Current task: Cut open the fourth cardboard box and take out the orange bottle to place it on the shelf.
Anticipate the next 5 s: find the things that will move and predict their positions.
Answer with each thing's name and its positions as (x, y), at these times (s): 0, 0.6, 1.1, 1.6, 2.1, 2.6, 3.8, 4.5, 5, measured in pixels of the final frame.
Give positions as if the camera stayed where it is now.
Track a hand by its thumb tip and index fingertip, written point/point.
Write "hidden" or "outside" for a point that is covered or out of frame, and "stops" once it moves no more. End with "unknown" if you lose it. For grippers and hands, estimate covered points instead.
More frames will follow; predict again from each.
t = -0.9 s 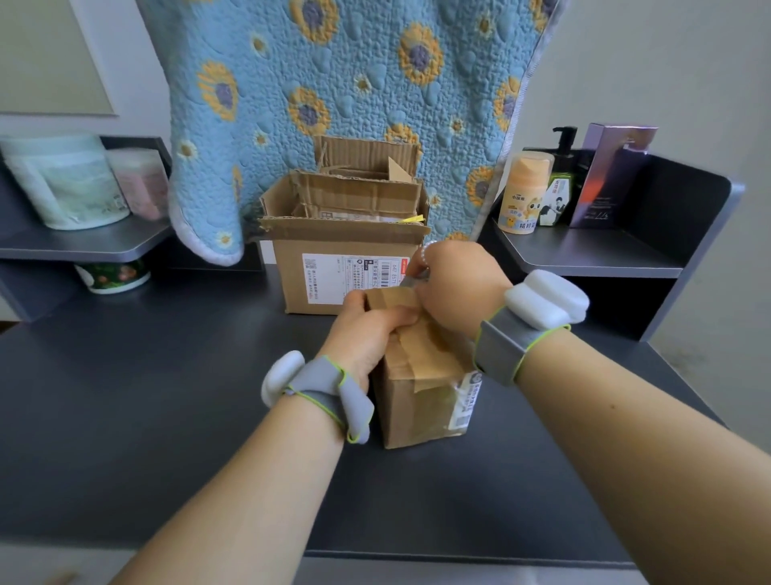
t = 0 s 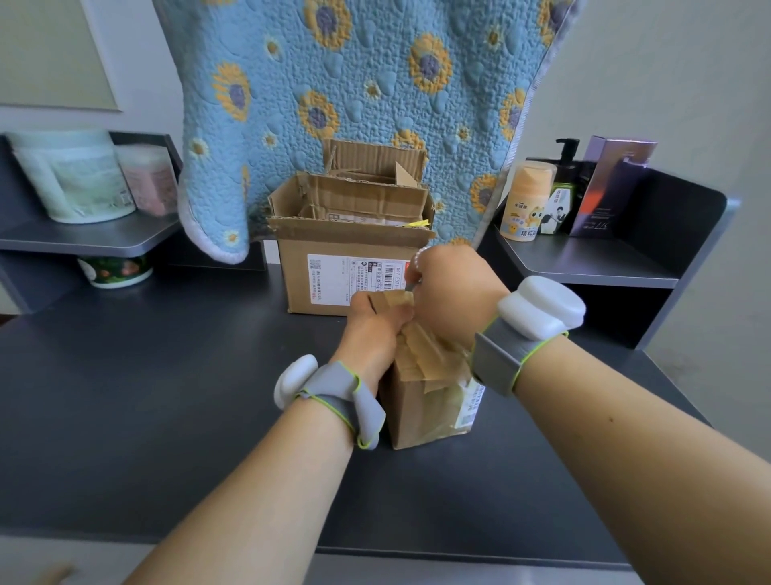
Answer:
small brown cardboard box: (428, 374) (431, 374) (384, 360) (383, 355) (371, 350) (373, 348) (373, 356) (373, 355) (378, 364)
blue folding utility knife: hidden hidden hidden hidden (439, 339) (488, 328) (484, 384) (482, 393) (498, 388)
left hand: (409, 302)/(394, 296) (396, 302)/(389, 304) (367, 288)/(341, 293) (357, 296)/(334, 292) (317, 297)/(317, 271) (332, 279)/(340, 259) (426, 380)/(427, 299) (427, 384)/(426, 300) (443, 365)/(434, 309)
right hand: (427, 283)/(410, 279) (437, 301)/(420, 308) (391, 298)/(361, 302) (426, 329)/(398, 337) (425, 323)/(397, 323) (466, 316)/(445, 305) (441, 346)/(434, 332) (440, 359)/(432, 342) (470, 352)/(462, 339)

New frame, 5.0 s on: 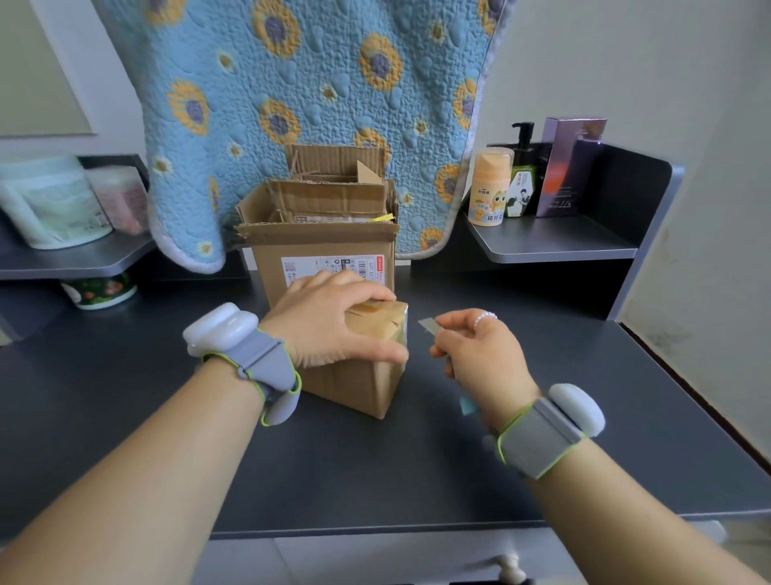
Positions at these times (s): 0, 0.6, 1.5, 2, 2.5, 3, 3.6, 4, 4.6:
small brown cardboard box: (349, 355) (350, 356) (341, 345) (346, 344) (340, 354) (344, 350) (344, 347) (345, 348) (333, 327)
blue folding utility knife: (453, 364) (442, 401) stops
orange bottle: hidden hidden hidden hidden (307, 342) (307, 342) hidden hidden (298, 307)
left hand: (407, 349)/(402, 298) (385, 349)/(372, 222) (336, 334)/(298, 324) (329, 306)/(308, 280) (283, 276)/(247, 251) (291, 299)/(315, 299) (343, 366)/(306, 348) (340, 366)/(300, 291) (328, 353)/(282, 266)
right hand: (442, 336)/(432, 325) (351, 311)/(360, 322) (361, 305)/(377, 302) (403, 272)/(397, 278) (312, 307)/(324, 309) (388, 290)/(409, 313) (375, 306)/(374, 311) (352, 320)/(353, 315) (327, 313)/(312, 275)

